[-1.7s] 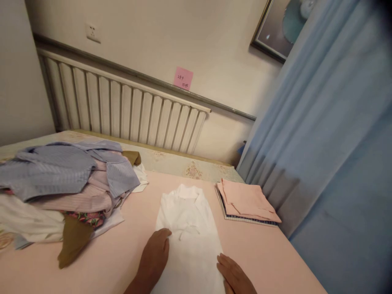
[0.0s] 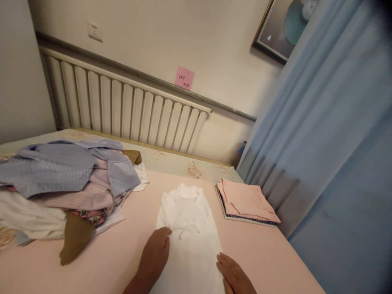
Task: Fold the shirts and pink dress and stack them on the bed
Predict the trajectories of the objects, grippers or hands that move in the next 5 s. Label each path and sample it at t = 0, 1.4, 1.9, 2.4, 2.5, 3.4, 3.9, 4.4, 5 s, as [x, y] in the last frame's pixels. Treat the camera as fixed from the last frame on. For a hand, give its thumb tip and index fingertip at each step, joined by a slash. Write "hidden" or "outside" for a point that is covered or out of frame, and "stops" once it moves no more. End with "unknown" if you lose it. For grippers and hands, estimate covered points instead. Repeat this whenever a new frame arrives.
right hand: [229, 277]/[218, 264] [229, 277]/[218, 264] [229, 276]/[217, 264] [228, 276]/[217, 265] [228, 274]/[217, 263] [225, 275]/[217, 263] [228, 275]/[217, 263] [229, 275]/[217, 263] [222, 236]/[218, 234]

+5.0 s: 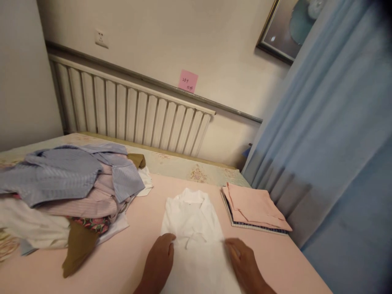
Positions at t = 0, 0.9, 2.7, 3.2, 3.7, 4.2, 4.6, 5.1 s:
white collared shirt: [197, 249] [196, 246] [198, 234] [198, 230] [201, 229] [199, 231] [198, 231] [196, 234]
left hand: [170, 242]/[175, 238] [170, 243]/[176, 240] [172, 235]/[171, 230] [188, 194]/[189, 191] [190, 196]/[185, 197] [186, 191]/[181, 194] [187, 190]/[185, 192] [185, 202]/[187, 198]
right hand: [231, 247]/[226, 243] [206, 190]/[207, 193] [208, 203]/[205, 198] [210, 204]/[207, 202] [214, 199]/[212, 202] [214, 199]/[211, 199] stops

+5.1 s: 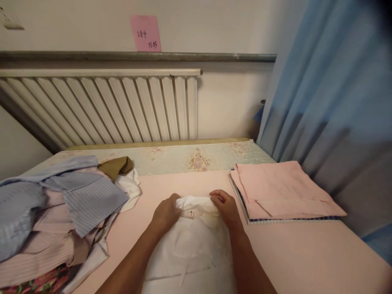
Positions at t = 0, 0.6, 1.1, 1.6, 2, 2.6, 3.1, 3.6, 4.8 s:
left hand: [176, 209]/[179, 201] [172, 198]/[173, 198] [174, 202]/[175, 196] [175, 207]/[176, 205] [173, 201]/[173, 204] [175, 194]/[171, 198] [174, 197]/[169, 200] [171, 191]/[165, 201] [171, 194]/[171, 192]
right hand: [213, 198]/[210, 196] [212, 197]/[211, 198] [214, 196]/[212, 194] [211, 210]/[210, 204] [213, 210]/[208, 200] [215, 193]/[214, 195] [218, 192]/[218, 200] stops

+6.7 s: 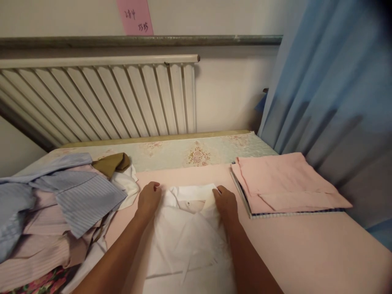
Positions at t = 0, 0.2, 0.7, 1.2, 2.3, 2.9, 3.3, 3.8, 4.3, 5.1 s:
white collared shirt: [189, 257] [190, 255] [190, 257] [190, 258] [191, 256] [194, 258] [192, 256] [191, 257] [195, 261] [195, 263]
left hand: [161, 190]/[160, 185] [173, 188]/[170, 186] [164, 194]/[167, 194] [169, 185]/[169, 193] [173, 201]/[173, 196] [185, 207]/[184, 209] [215, 234]/[219, 213] [219, 228]/[222, 206] [206, 226]/[208, 208] [177, 241]/[180, 219]
right hand: [217, 190]/[215, 195] [217, 189]/[215, 194] [219, 187]/[218, 196] [219, 189]/[218, 196] [218, 189]/[218, 196] [218, 189]/[217, 196] [232, 179]/[224, 186] [235, 181]/[226, 185] [235, 182]/[227, 185] [214, 189]/[211, 192]

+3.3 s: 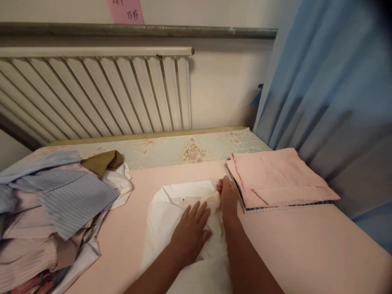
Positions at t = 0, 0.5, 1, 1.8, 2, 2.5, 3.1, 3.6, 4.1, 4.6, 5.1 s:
white collared shirt: [186, 253] [185, 254] [188, 258] [190, 259] [185, 265] [187, 276] outside stops
left hand: [210, 230]/[213, 210] [213, 224]/[216, 202] [200, 223]/[202, 204] [171, 239]/[174, 216] [132, 290]/[133, 260] outside outside outside outside outside outside
right hand: [226, 176]/[218, 182] [229, 177]/[220, 182] [229, 178]/[221, 182] [208, 185]/[206, 189] [208, 186]/[206, 190] [208, 189]/[206, 192] [221, 200]/[217, 194] outside/[229, 293] outside outside outside

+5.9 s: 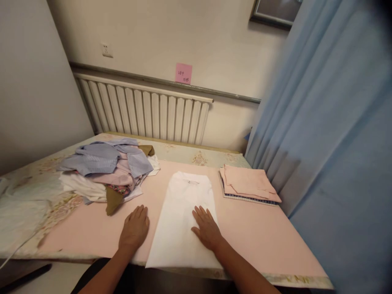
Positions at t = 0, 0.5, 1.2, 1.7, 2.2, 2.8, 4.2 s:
left hand: [146, 218]/[147, 209] [146, 218]/[147, 208] [146, 218]/[147, 208] [144, 230]/[145, 220] [141, 265]/[143, 260] [149, 257]/[149, 262] [149, 265]/[154, 249]
right hand: [195, 228]/[192, 212] [204, 239]/[199, 221] [225, 270]/[218, 250] [229, 273]/[221, 256] [225, 274]/[220, 256] [223, 274]/[220, 256] [228, 263]/[221, 251]

